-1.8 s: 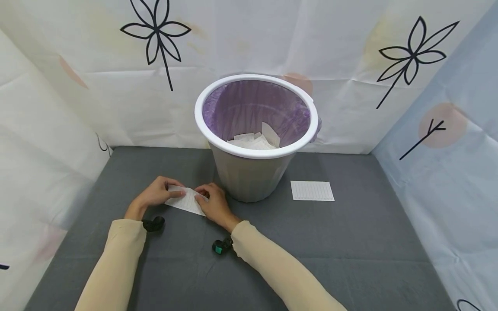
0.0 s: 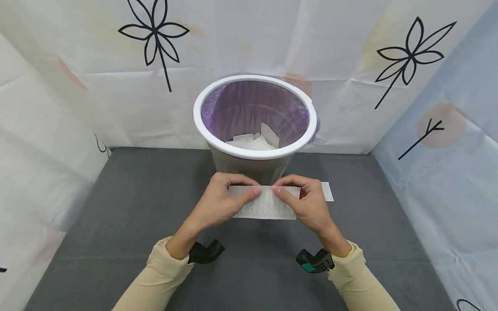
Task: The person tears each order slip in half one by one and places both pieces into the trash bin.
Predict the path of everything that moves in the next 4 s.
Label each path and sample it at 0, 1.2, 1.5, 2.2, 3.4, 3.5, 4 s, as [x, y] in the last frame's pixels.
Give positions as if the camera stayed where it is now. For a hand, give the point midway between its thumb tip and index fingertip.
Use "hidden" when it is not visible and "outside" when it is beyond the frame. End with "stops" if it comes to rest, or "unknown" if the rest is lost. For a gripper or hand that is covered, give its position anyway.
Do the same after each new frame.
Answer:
white lined order slip: [263, 204] [259, 204] [256, 204] [245, 200] [210, 160] [208, 146] [220, 91]
white lined half slip: hidden hidden hidden hidden [318, 157] [320, 147] [313, 94]
left hand: [260, 192] [258, 190] [257, 187] [249, 183] [222, 135] [218, 119] [232, 61]
right hand: [274, 191] [262, 192] [262, 190] [275, 187] [324, 134] [325, 122] [318, 63]

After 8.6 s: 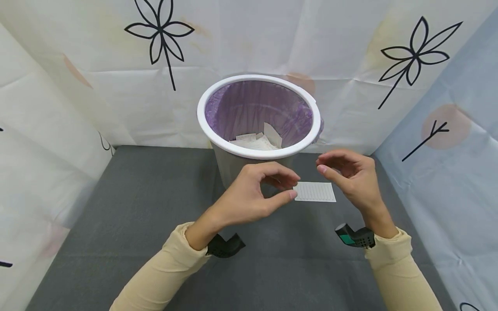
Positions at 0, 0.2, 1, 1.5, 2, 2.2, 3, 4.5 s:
white lined order slip: [314, 192] [314, 192] [314, 192] [314, 191] [316, 195] [316, 198] [318, 205] [314, 207]
left hand: [297, 190] [301, 196] [302, 207] [302, 205] [301, 200] [302, 196] [306, 205] [303, 199]
right hand: [321, 165] [321, 173] [324, 187] [321, 186] [321, 191] [322, 195] [324, 198] [319, 199]

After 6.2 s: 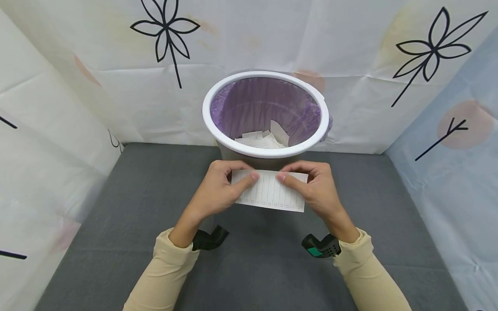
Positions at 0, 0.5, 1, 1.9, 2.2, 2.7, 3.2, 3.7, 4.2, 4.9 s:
white lined order slip: [269, 191] [269, 192] [268, 191] [266, 192] [265, 191] [255, 190] [253, 189] [243, 186] [227, 171] [229, 82]
white lined half slip: hidden hidden hidden hidden hidden hidden hidden [303, 182] [319, 169] [323, 94]
left hand: [257, 179] [264, 177] [264, 177] [263, 176] [265, 175] [263, 173] [258, 173] [251, 170] [235, 150] [235, 52]
right hand: [279, 177] [278, 179] [274, 178] [272, 179] [272, 178] [276, 177] [288, 174] [306, 167] [325, 147] [329, 65]

